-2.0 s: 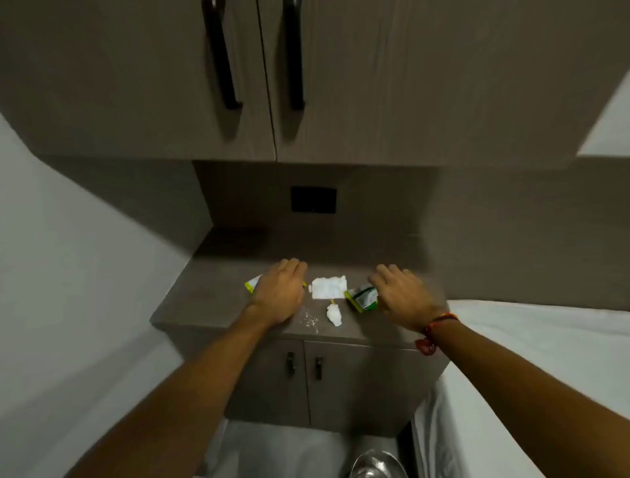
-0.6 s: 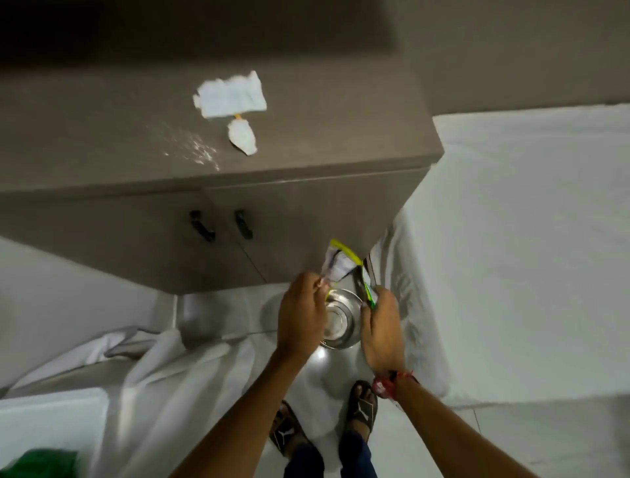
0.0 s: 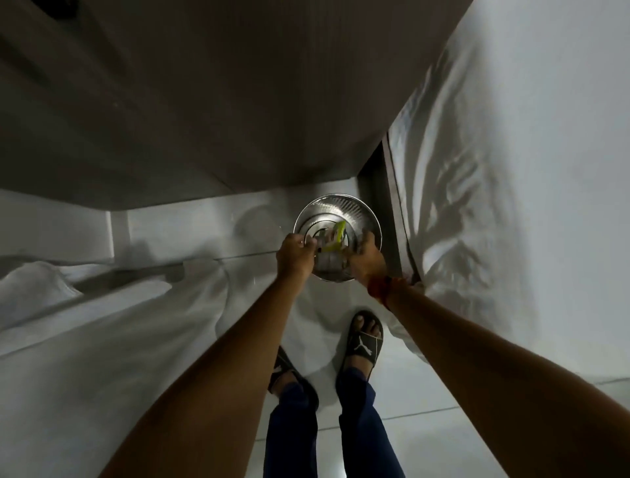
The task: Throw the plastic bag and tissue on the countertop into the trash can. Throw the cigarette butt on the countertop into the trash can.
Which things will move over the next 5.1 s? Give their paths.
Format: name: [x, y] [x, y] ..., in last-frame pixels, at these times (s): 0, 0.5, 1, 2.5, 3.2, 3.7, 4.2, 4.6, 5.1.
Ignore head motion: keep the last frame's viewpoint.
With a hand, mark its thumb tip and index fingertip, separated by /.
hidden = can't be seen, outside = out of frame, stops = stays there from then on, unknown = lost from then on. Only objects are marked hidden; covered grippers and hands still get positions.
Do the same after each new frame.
left hand: [314, 239]/[309, 244] outside unknown
right hand: [342, 245]/[358, 232] [325, 78]/[295, 48] unknown

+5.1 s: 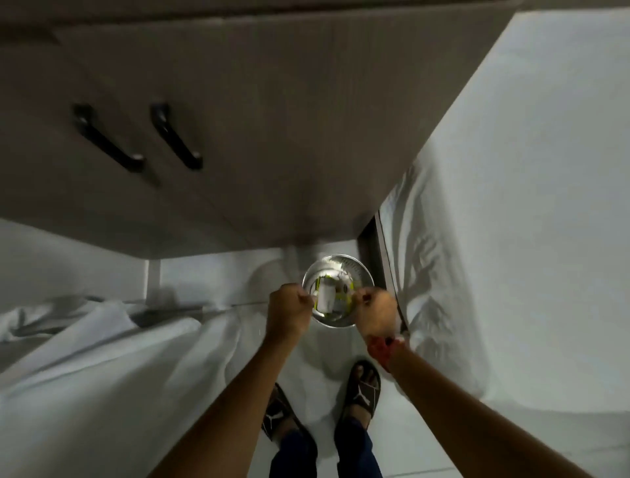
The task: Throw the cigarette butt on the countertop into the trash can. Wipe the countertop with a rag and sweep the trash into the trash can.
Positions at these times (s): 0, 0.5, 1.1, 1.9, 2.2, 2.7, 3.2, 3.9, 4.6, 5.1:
green rag: hidden hidden outside outside outside [276, 295] [289, 330] [38, 177] outside outside
round steel trash can: [338, 290] [338, 290] [338, 290] [338, 290] [338, 290] [338, 290] [342, 288] [307, 216] [244, 233] [244, 199]
left hand: [313, 296]/[308, 306] [304, 305]/[310, 309] outside outside outside [267, 319]/[264, 283] [272, 348]/[275, 322] [51, 266]/[67, 155] outside outside
right hand: [354, 293]/[352, 298] [326, 320]/[330, 303] [86, 381]/[50, 344] outside outside [308, 320]/[321, 278] [328, 331]/[326, 323] [359, 331]/[347, 321] [283, 311]/[269, 306] [297, 295]/[275, 281]

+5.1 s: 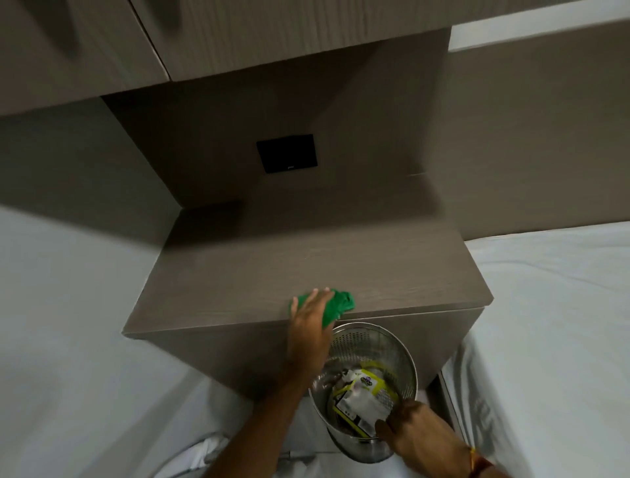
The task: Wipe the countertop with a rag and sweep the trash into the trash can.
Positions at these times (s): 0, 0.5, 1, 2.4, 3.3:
green rag: [331, 306] [370, 350] [294, 242] [326, 402] [338, 449]
round steel trash can: [363, 384] [370, 386] [359, 384] [382, 430] [398, 432]
left hand: [332, 318]/[328, 288] [373, 377]/[368, 330] [293, 252]/[285, 237] [322, 406]/[315, 396] [334, 457]/[330, 440]
right hand: [403, 449]/[393, 440] [390, 442]/[390, 437] [391, 448]/[392, 434] outside/[393, 465] [379, 454]/[384, 444]

